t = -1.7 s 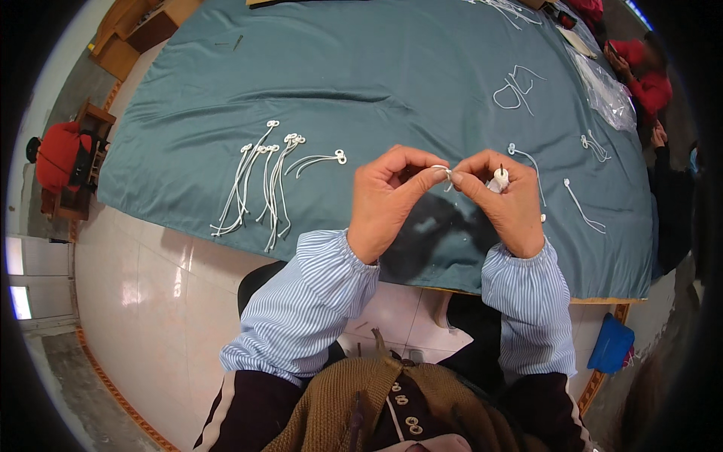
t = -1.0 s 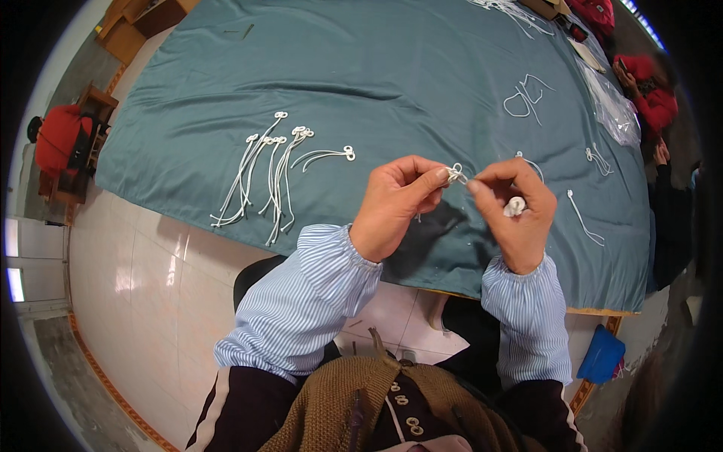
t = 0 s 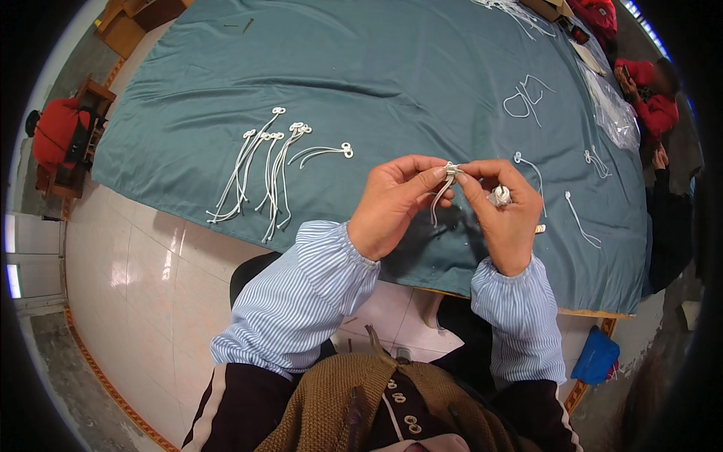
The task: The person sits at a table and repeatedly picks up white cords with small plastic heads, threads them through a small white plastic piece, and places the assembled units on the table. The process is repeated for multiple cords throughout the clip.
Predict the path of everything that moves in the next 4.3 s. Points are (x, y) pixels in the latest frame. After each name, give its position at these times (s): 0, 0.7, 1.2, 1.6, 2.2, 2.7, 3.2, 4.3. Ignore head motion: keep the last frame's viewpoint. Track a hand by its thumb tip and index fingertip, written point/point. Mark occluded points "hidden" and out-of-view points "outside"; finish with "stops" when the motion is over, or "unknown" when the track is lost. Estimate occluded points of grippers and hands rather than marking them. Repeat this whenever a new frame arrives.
white kinked cord: (442, 192) (458, 181) (456, 195) (449, 176) (464, 165) (468, 171) (460, 172) (445, 176)
white figure-eight plastic piece: (451, 168) (461, 178) (460, 188) (461, 189) (467, 190) (467, 190) (465, 194) (455, 192)
white-handled awl: (499, 197) (503, 204) (510, 203) (513, 200) (515, 210) (506, 207) (510, 196) (501, 195)
left hand: (440, 168)/(449, 169) (451, 180)/(450, 174) (451, 183)/(453, 177) (435, 153)/(450, 165) (458, 185)/(457, 187) (456, 187)/(457, 187) (453, 193)/(451, 194) (446, 192)/(444, 194)
right hand: (466, 179)/(470, 172) (468, 187)/(475, 179) (469, 194)/(474, 183) (470, 194)/(472, 183) (475, 192)/(475, 185) (478, 186)/(474, 186) (479, 183)/(474, 188) (465, 188)/(465, 188)

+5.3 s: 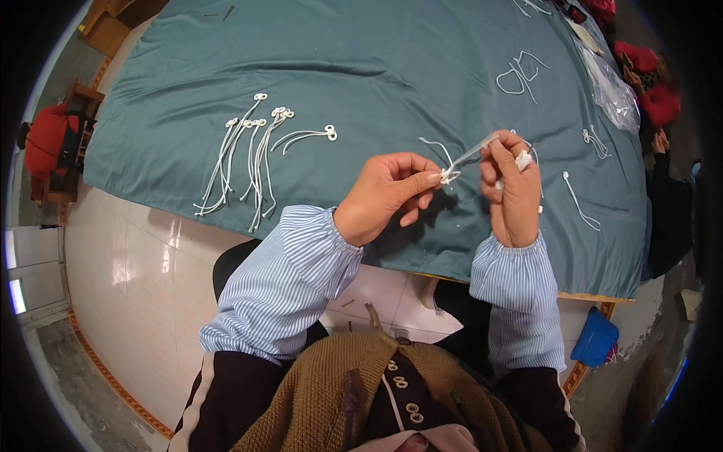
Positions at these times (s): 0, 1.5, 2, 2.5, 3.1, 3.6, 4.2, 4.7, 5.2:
white kinked cord: (461, 159) (439, 162) (463, 167) (482, 129) (499, 177) (464, 81) (472, 23) stops
white figure-eight plastic piece: (446, 176) (464, 170) (440, 177) (542, 167) (521, 177) hidden hidden hidden hidden
white-handled awl: (522, 162) (503, 175) (538, 167) (573, 179) (569, 189) (558, 140) (561, 131) (566, 151) (566, 151)
white cord: (512, 81) (512, 81) (512, 81) (512, 81) (512, 81) (512, 81) (516, 84) (540, 92) (550, 186)
left hand: (436, 174)/(437, 181) (417, 161)/(419, 157) (430, 171)/(428, 180) (423, 148)/(427, 130) (497, 172)/(496, 185) (493, 61)/(485, 66) (505, 77)/(499, 71) (517, 82)/(512, 79) (498, 114)/(508, 125)
right hand: (497, 142)/(493, 135) (472, 164)/(473, 169) (510, 157)/(510, 162) (550, 170)/(552, 169) (528, 177)/(525, 170) (539, 133)/(534, 134) (549, 133)/(558, 128) (514, 99)/(502, 118) (539, 195)/(516, 206)

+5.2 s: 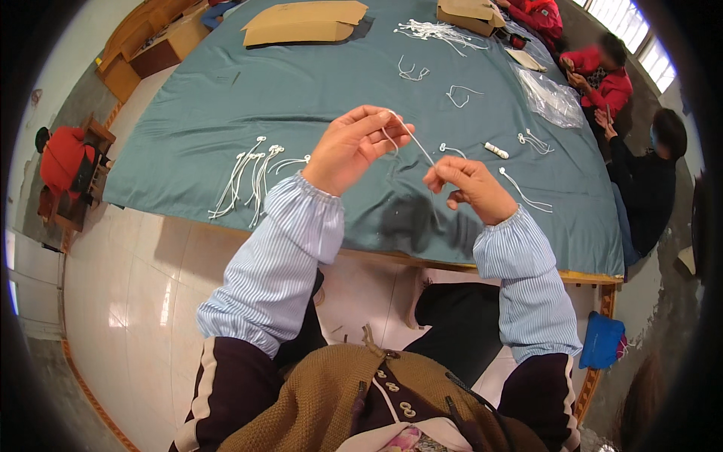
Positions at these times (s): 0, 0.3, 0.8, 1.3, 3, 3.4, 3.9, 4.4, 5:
white cord: (407, 130) (400, 151) (382, 137) (411, 147) (368, 154) (367, 146) (360, 144) (361, 148) (376, 145)
left hand: (385, 113)/(398, 119) (410, 136)/(416, 140) (387, 140)/(409, 147) (396, 179)/(406, 183) (371, 150)/(383, 151) (371, 147)/(384, 146) (350, 129)/(367, 130) (352, 134)/(370, 135) (379, 156)/(388, 168)
right hand: (441, 162)/(431, 177) (422, 140)/(423, 140) (412, 116)/(411, 114) (445, 124)/(445, 119) (395, 167)/(392, 175) (390, 175)/(392, 168) (395, 198)/(398, 193) (387, 213)/(392, 209) (404, 174)/(399, 170)

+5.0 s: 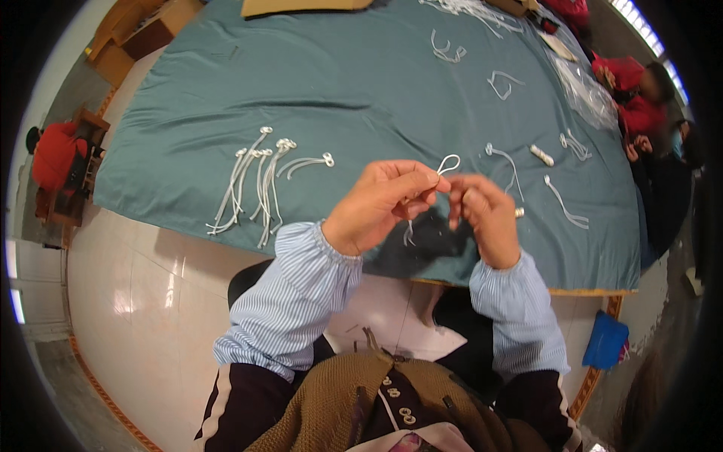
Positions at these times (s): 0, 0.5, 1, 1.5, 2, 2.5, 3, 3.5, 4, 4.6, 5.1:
white cord: (441, 171) (450, 195) (451, 196) (443, 196) (444, 180) (447, 186) (443, 159) (445, 147) (439, 151) (432, 153) (433, 152)
left hand: (431, 174)/(442, 189) (443, 194)/(441, 203) (440, 193)/(437, 196) (438, 196)/(433, 196) (435, 182)/(433, 177) (438, 179)/(444, 173) (442, 168)/(436, 165) (440, 161)/(438, 153) (436, 154)/(445, 147) (427, 152)/(439, 153) (429, 154)/(438, 154)
right hand: (456, 192)/(448, 185) (467, 190)/(463, 190) (471, 189)/(466, 183) (462, 201)/(462, 194) (463, 189)/(467, 182) (463, 185)/(464, 178) (457, 161)/(460, 159) (458, 160)/(457, 156) stops

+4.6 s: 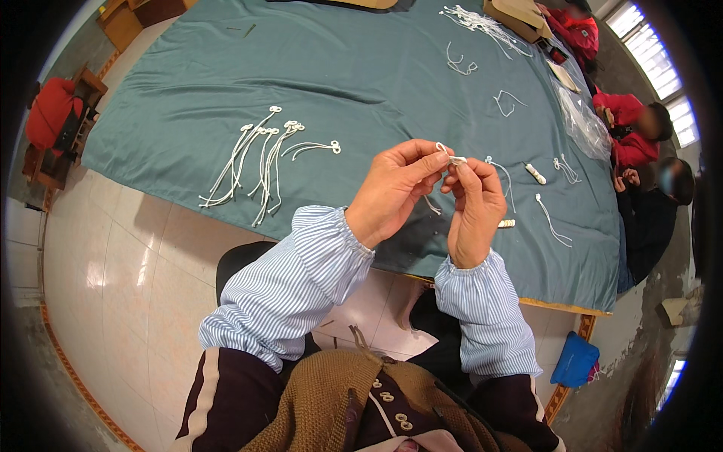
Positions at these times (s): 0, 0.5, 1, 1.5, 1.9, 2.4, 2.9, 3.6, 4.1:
white figure-eight plastic piece: (458, 159) (456, 161) (456, 164) (457, 169) (458, 174) stops
white cord: (443, 154) (444, 153) (446, 155) (451, 161) (453, 164) (451, 166) (437, 181) (448, 176) (441, 174)
left hand: (440, 152)/(449, 155) (442, 154)/(448, 155) (447, 159)/(447, 162) (450, 162)/(451, 162) (450, 163)/(452, 165) (448, 167)/(446, 171) (442, 170)/(437, 181) (449, 175)/(446, 181) (444, 170)/(444, 179)
right hand: (463, 166)/(459, 162) (466, 164)/(463, 161) (466, 166)/(465, 164) (466, 167)/(467, 167) (467, 169)/(468, 170) (466, 173)/(464, 171) (457, 190)/(461, 176) (462, 177)/(458, 173) (461, 176)/(457, 174)

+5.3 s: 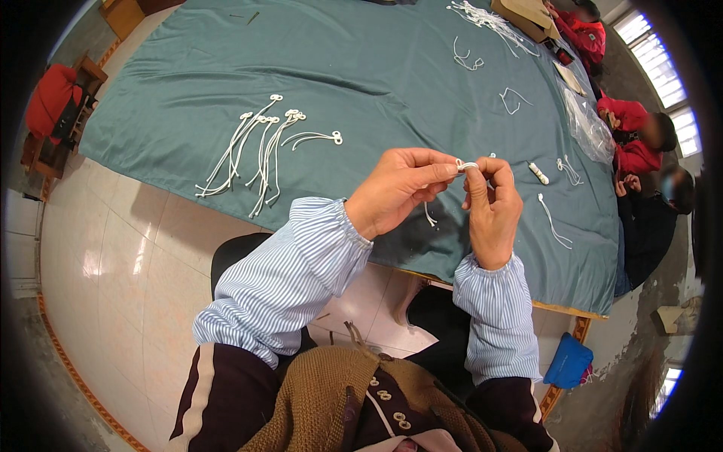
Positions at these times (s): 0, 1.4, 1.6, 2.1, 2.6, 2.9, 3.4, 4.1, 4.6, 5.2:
white figure-eight plastic piece: (467, 166) (467, 163) (468, 163) (468, 161) (460, 164) (459, 166) (459, 175) (457, 169) (457, 169) (448, 152)
white cord: (456, 166) (458, 163) (460, 163) (461, 162) (454, 162) (445, 165) (441, 174) (451, 171) (449, 169) (423, 180)
left hand: (451, 164)/(457, 169) (453, 161)/(459, 166) (452, 162)/(460, 167) (457, 160)/(465, 167) (456, 164)/(455, 168) (456, 165)/(455, 169) (456, 178)/(451, 181) (454, 168)/(455, 176) (449, 166)/(453, 174) (436, 151)/(444, 154)
right hand: (468, 168)/(472, 170) (473, 165)/(468, 173) (476, 166)/(469, 173) (476, 164)/(469, 175) (475, 160)/(469, 164) (470, 165)/(468, 166) (468, 172)/(471, 170) (466, 171)/(464, 170) (468, 168)/(464, 168) (433, 182)/(443, 169)

